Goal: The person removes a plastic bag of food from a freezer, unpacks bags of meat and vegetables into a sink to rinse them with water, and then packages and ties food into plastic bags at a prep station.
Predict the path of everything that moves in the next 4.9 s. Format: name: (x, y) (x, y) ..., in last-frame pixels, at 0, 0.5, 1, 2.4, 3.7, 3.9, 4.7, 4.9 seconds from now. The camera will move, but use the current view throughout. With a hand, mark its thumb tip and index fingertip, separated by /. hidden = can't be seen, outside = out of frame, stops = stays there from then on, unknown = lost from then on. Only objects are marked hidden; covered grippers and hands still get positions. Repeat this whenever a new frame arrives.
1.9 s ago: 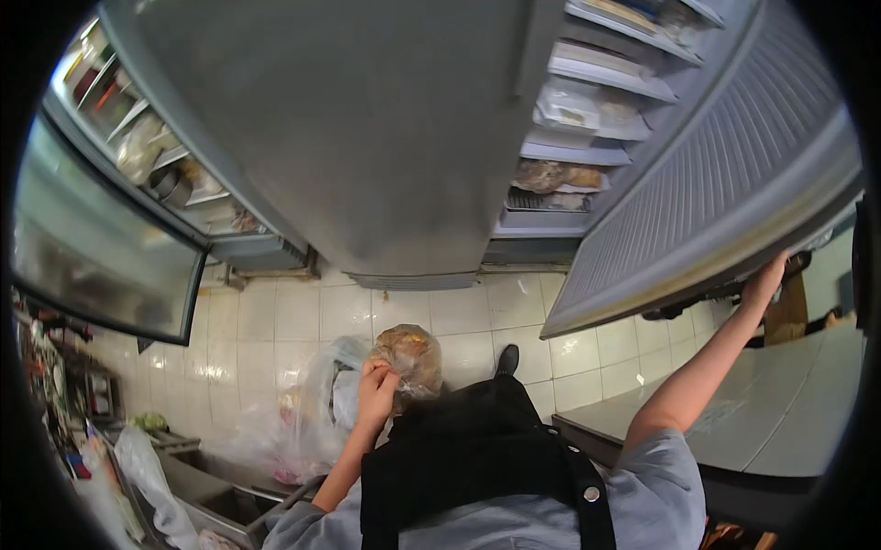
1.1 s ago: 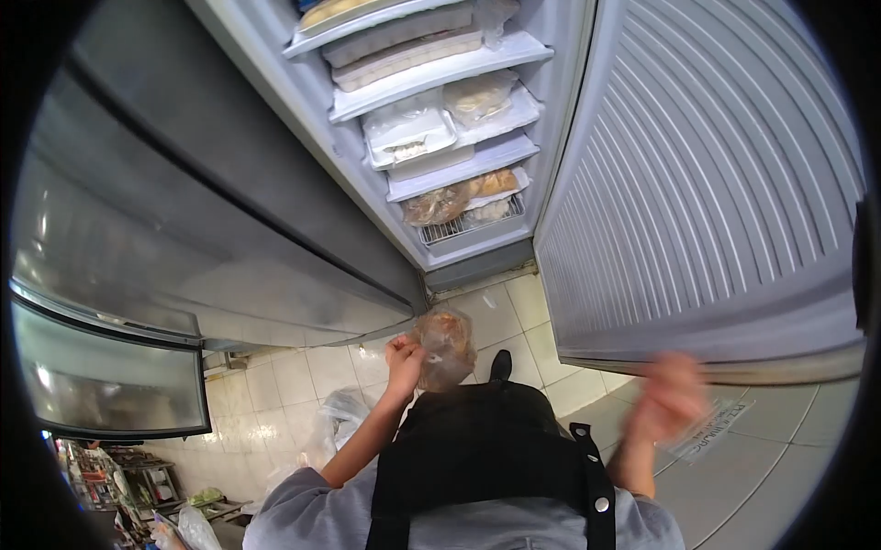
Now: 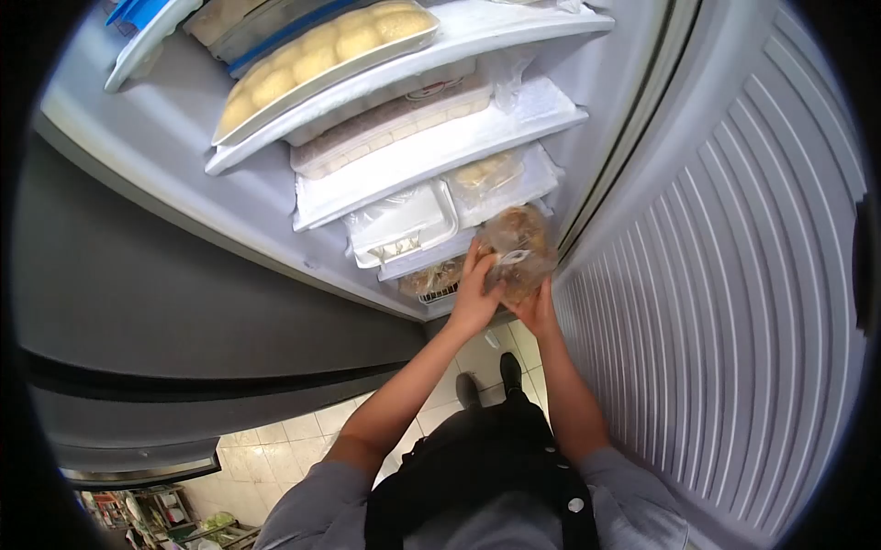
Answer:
clear bag of brown food: (518, 252) (530, 234) (524, 229) (523, 223) (519, 215) stops
left hand: (503, 281)/(498, 253) (527, 257)/(521, 218) (543, 265)/(549, 229) (503, 240)/(483, 220) (511, 232)/(489, 229) (501, 222)/(485, 225) (504, 238)/(484, 226) (504, 232)/(495, 223)
right hand: (551, 271)/(520, 261) (547, 251)/(524, 248) (554, 255)/(525, 248) (524, 227)/(551, 210) (524, 221)/(546, 192) (519, 226)/(537, 198) (514, 241)/(546, 218) (511, 234)/(541, 216)

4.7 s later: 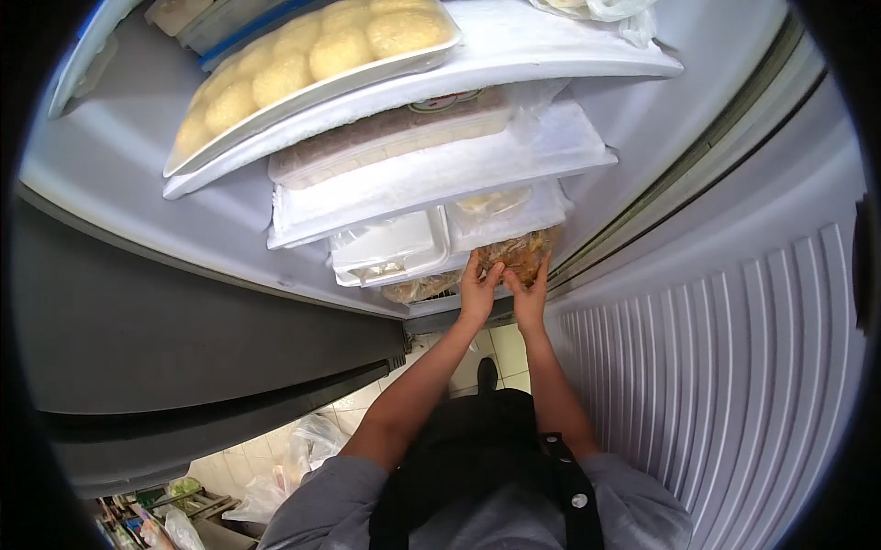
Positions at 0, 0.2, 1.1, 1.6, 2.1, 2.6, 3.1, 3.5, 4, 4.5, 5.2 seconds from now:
left hand: (498, 266)/(479, 248) (499, 261)/(491, 248) (499, 271)/(489, 238) (457, 383)/(465, 368) (382, 461)/(383, 452) outside (359, 534)/(359, 527) (322, 532)/(322, 528) (352, 546)/(353, 541) outside outside
right hand: (508, 272)/(546, 251) (507, 263)/(541, 246) (516, 255)/(529, 223) (503, 272)/(508, 257) (503, 394)/(508, 387) (435, 456)/(440, 455) (418, 451)/(426, 449) (401, 429)/(408, 423) (321, 478)/(328, 474) (341, 509)/(343, 506) outside

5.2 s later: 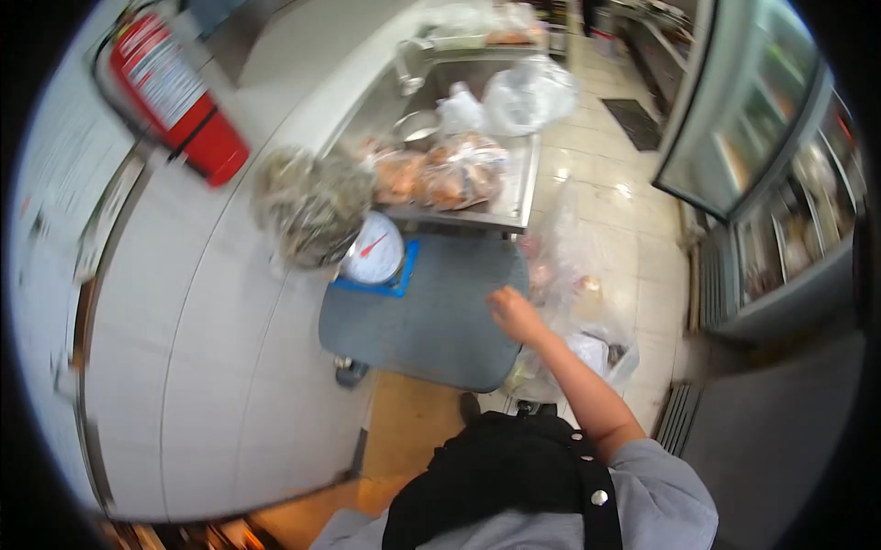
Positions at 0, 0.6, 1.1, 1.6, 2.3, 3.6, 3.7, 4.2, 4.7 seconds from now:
glass fridge door: (736, 110) (736, 110) (736, 110) (736, 110) (736, 110) (734, 92) (735, 95) (748, 129) (777, 143)
left hand: (417, 458)/(415, 456) (474, 431)/(466, 427) (528, 438)/(521, 438) (646, 321)/(638, 324) (650, 374)/(640, 380) (608, 217)/(604, 219) (608, 222)/(604, 225) (576, 134)/(552, 133) (526, 112)/(498, 108)
right hand: (496, 313)/(489, 301) (626, 486)/(623, 490) (689, 408)/(686, 408) (710, 386)/(708, 389) (726, 293)/(722, 295) (672, 145)/(673, 144) (672, 144)/(673, 142) (671, 183)/(676, 183) (645, 167)/(647, 176)

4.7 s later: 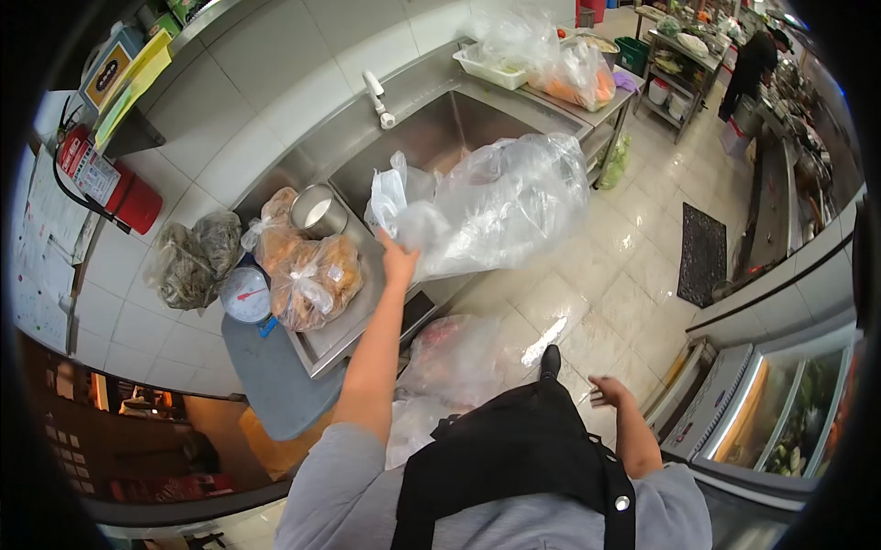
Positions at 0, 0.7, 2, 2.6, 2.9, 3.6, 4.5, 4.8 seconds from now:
large clear plastic bag: (498, 203) (539, 159) (520, 76) (486, 128) (460, 119) (466, 89) (471, 106) (498, 87)
small white plastic bag: hidden (467, 152) (460, 129) (460, 120) (443, 116) hidden hidden hidden
crumpled clear plastic bag: (516, 39) (516, 39) (516, 39) (516, 39) (511, 33) (440, 85) (421, 105) (429, 94)
left hand: (422, 248)/(389, 226) (549, 161)/(532, 143) (446, 146)/(446, 146) (465, 141)/(454, 141) (449, 129)/(431, 131) (464, 114)/(443, 114) (468, 143)/(448, 148) (493, 130)/(471, 137)
right hand: (587, 378)/(591, 382) (574, 144)/(583, 140) (544, 65)/(541, 58) (495, 125)/(484, 125) (525, 40)/(530, 10) (498, 90)/(482, 80) (580, 76)/(573, 63) (607, 126)/(600, 124)

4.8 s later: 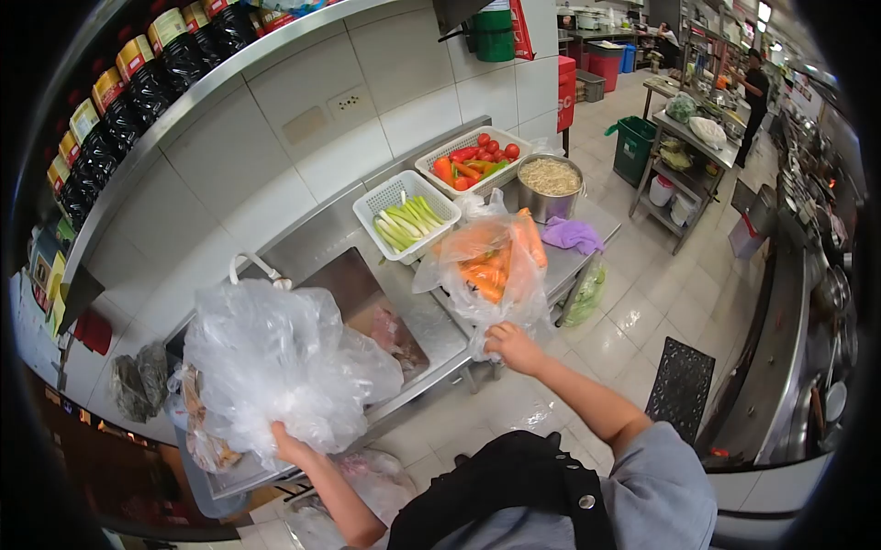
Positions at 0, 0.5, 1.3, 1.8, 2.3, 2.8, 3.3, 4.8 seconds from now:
large clear plastic bag: (282, 368) (301, 318) (284, 343) (422, 326) (508, 210) (591, 71) (648, 73) (608, 56)
crumpled clear plastic bag: (255, 330) (248, 260) hidden hidden hidden hidden hidden hidden
small wad of clear plastic: (479, 205) (479, 205) (462, 211) (549, 116) (620, 137) (676, 132) (678, 107) hidden
plastic bag with green scraps: hidden hidden (548, 146) (553, 139) (591, 148) (651, 138) (656, 112) hidden
left hand: (277, 420)/(269, 412) (301, 394)/(294, 383) (324, 406)/(304, 418) (519, 359)/(507, 389) (621, 264)/(615, 287) (636, 112)/(622, 110) (652, 102)/(645, 100) (614, 70)/(615, 69)
right hand: (501, 352)/(489, 351) (555, 277)/(549, 257) (469, 220)/(473, 209) (553, 113)/(544, 123) (620, 141)/(610, 141) (678, 139)/(668, 134) (672, 114)/(666, 114) (616, 69)/(613, 73)

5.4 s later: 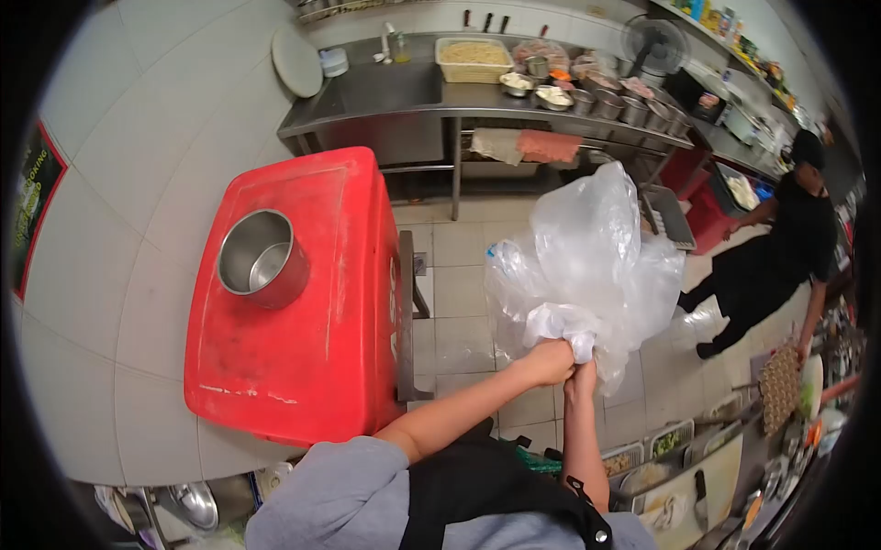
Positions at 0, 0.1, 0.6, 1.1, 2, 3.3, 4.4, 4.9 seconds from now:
large clear plastic bag: (585, 268) (567, 243) (511, 169) (432, 130) (300, 174) (329, 223) hidden hidden
small white plastic bag: (562, 327) (548, 302) (514, 200) (458, 164) (335, 193) hidden hidden hidden
left hand: (571, 370)/(575, 360) (564, 342)/(564, 330) (507, 213)/(516, 194) (457, 168)/(463, 152) (372, 134)/(364, 125) (399, 200)/(395, 199) (537, 373)/(533, 383) (563, 458)/(558, 466)
right hand: (586, 344)/(579, 336) (576, 314)/(568, 308) (537, 215)/(529, 217) (467, 148)/(459, 156) (332, 174)/(331, 170) (355, 204)/(350, 202) (461, 358)/(456, 357) (444, 520)/(435, 522)

